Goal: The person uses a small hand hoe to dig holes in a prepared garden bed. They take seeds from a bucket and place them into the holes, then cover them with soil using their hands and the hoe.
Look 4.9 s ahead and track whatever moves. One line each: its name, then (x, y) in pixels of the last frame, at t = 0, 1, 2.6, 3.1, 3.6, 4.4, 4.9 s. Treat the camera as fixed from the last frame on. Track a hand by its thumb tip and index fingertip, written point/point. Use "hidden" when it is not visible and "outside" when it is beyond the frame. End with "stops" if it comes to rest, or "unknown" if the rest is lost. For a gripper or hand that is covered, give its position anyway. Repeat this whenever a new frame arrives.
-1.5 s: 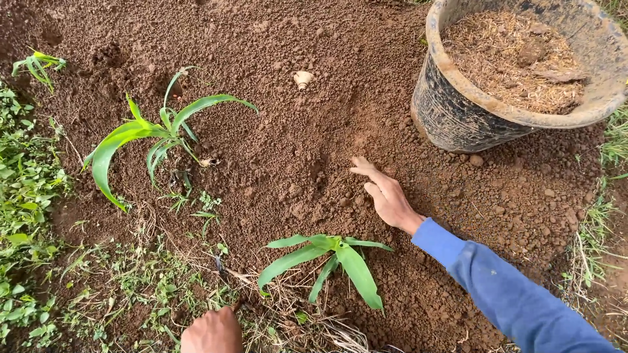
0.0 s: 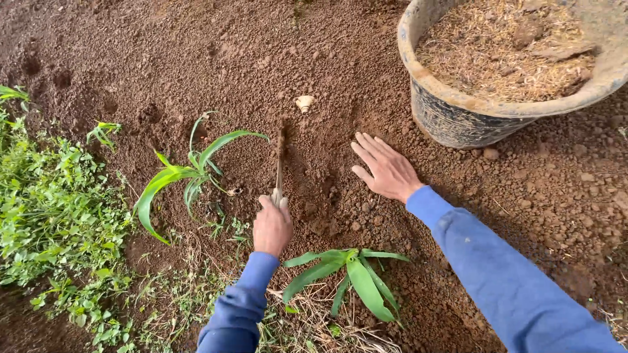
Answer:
black bucket with yellow handle: (510, 57) (510, 57) (510, 57) (510, 57) (307, 49) (343, 87) (340, 83)
small hand hoe with wooden handle: (280, 169) (293, 172) hidden hidden (224, 249) (209, 188) (230, 186)
left hand: (284, 202)/(277, 207) (293, 215)/(287, 222) unknown
right hand: (352, 169)/(351, 144) (341, 158)/(334, 139) (578, 136)/(520, 162) (556, 109)/(524, 94) (343, 78)/(345, 72) (398, 104)/(397, 113) (393, 99)/(396, 90)

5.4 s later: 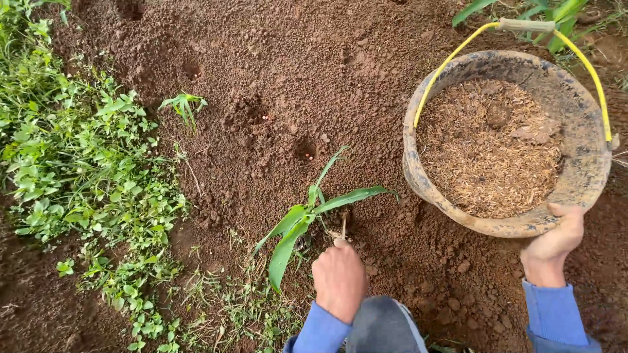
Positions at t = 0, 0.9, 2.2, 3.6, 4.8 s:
black bucket with yellow handle: (502, 145) (482, 149) (498, 144) stops
small hand hoe with wooden handle: (343, 229) (337, 307) hidden (349, 331) hidden
left hand: (360, 254)/(337, 248) outside/(339, 351) outside/(357, 344) outside/(382, 344) outside/(384, 350)
right hand: (563, 207)/(558, 209) (560, 203)/(567, 190) (376, 225)/(380, 214) (491, 158)/(518, 155) (344, 217)/(348, 223)

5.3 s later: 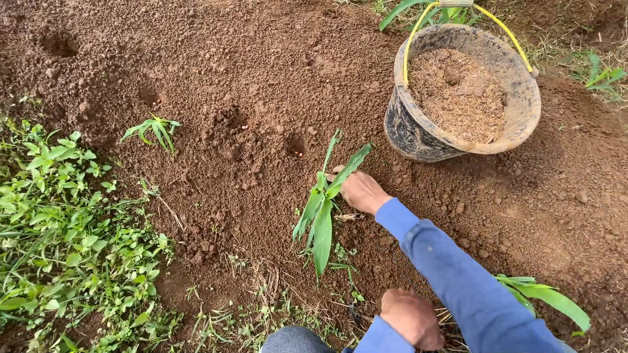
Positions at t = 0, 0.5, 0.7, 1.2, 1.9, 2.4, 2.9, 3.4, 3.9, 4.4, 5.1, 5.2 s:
small hand hoe with wooden handle: hidden (321, 271) (270, 182) (305, 184) (342, 218) (337, 266) (298, 141) (319, 157) (313, 151) (322, 129) (324, 164) (330, 167)
left hand: (417, 323)/(412, 310) (427, 313)/(413, 311) (416, 321)/(409, 307) (411, 326)/(411, 307) (397, 336)/(381, 304) (305, 315)/(303, 279) (288, 153)/(279, 160) (306, 174)/(297, 179) (297, 163)/(288, 172) (310, 146)/(303, 156) (306, 178)/(304, 178) (301, 180)/(300, 179)
right hand: (350, 189)/(333, 180) (333, 181)/(329, 176) (350, 180)/(323, 173) (357, 184)/(363, 194) (382, 201)/(379, 179) (379, 195)/(384, 173) (363, 202)/(365, 175) (361, 200)/(373, 168) (360, 202)/(375, 167) stops

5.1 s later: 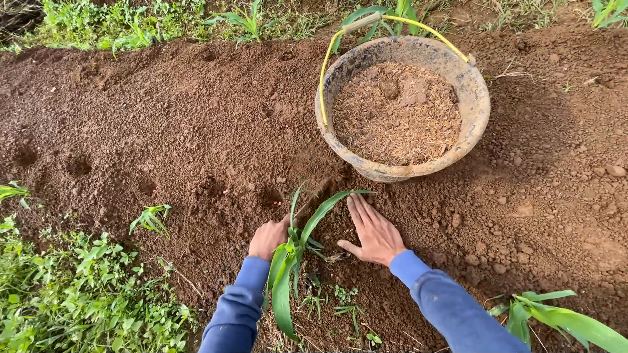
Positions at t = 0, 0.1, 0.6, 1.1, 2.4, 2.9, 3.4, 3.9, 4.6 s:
small hand hoe with wooden handle: (304, 208) (312, 209) (290, 210) (225, 298) (204, 298) (204, 282) (238, 256) (211, 233) (242, 215)
left hand: (289, 228)/(289, 228) (285, 231)/(286, 229) (284, 226)/(277, 235) (235, 284)/(232, 293) (213, 284)/(216, 291) (228, 289)/(222, 285) (235, 302)/(225, 287) (195, 266)/(193, 252) (230, 230)/(224, 250)
right hand: (337, 245)/(348, 202) (339, 246)/(350, 202) (338, 241)/(349, 201) (328, 212)/(324, 210) (330, 248)/(336, 216) (324, 221)/(305, 198) (312, 205)/(306, 190) (308, 205)/(305, 194) (308, 204)/(313, 180)

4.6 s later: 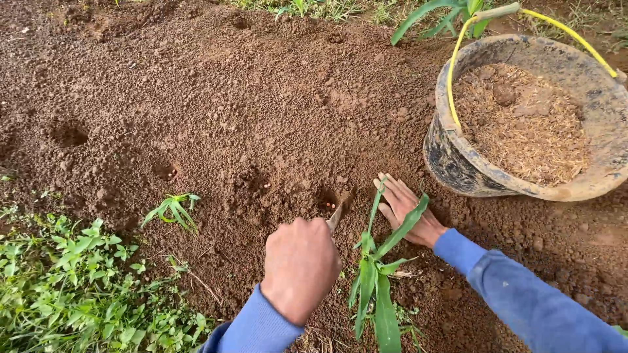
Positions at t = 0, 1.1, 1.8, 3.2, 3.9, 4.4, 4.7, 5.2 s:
small hand hoe with wooden handle: (335, 218) hidden (384, 194) hidden hidden (246, 163) (237, 179) (273, 196)
left hand: (318, 235)/(313, 260) (412, 160)/(411, 197) (378, 170)/(387, 200) (412, 201)/(407, 236) (384, 173)/(387, 217) (177, 143)/(209, 159) (181, 170)/(197, 182) (275, 226)/(268, 227)
right hand: (379, 207)/(378, 180) (376, 189)/(363, 182) (412, 185)/(406, 177) (388, 213)/(389, 209) (381, 211)/(382, 201) (369, 193)/(365, 197) (377, 204)/(367, 184) (483, 136)/(488, 126)

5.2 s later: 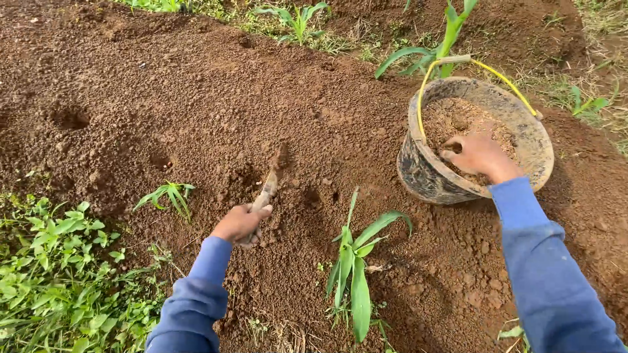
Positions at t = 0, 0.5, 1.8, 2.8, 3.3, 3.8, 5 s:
small hand hoe with wooden handle: (268, 189) (268, 185) (269, 188) (271, 185) (287, 164) (315, 167) (307, 174)
left hand: (268, 215)/(260, 217) (268, 207)/(267, 198) (268, 212)/(261, 201) (271, 211)/(256, 206) (280, 183)/(272, 186) (310, 187)/(301, 192) (304, 197)/(296, 206)
right hand: (445, 151)/(449, 145) (449, 142)/(451, 142) (347, 198)/(342, 190) (335, 200)/(335, 200) (336, 200)/(338, 198) (345, 181)/(346, 166) (347, 183)/(350, 163)

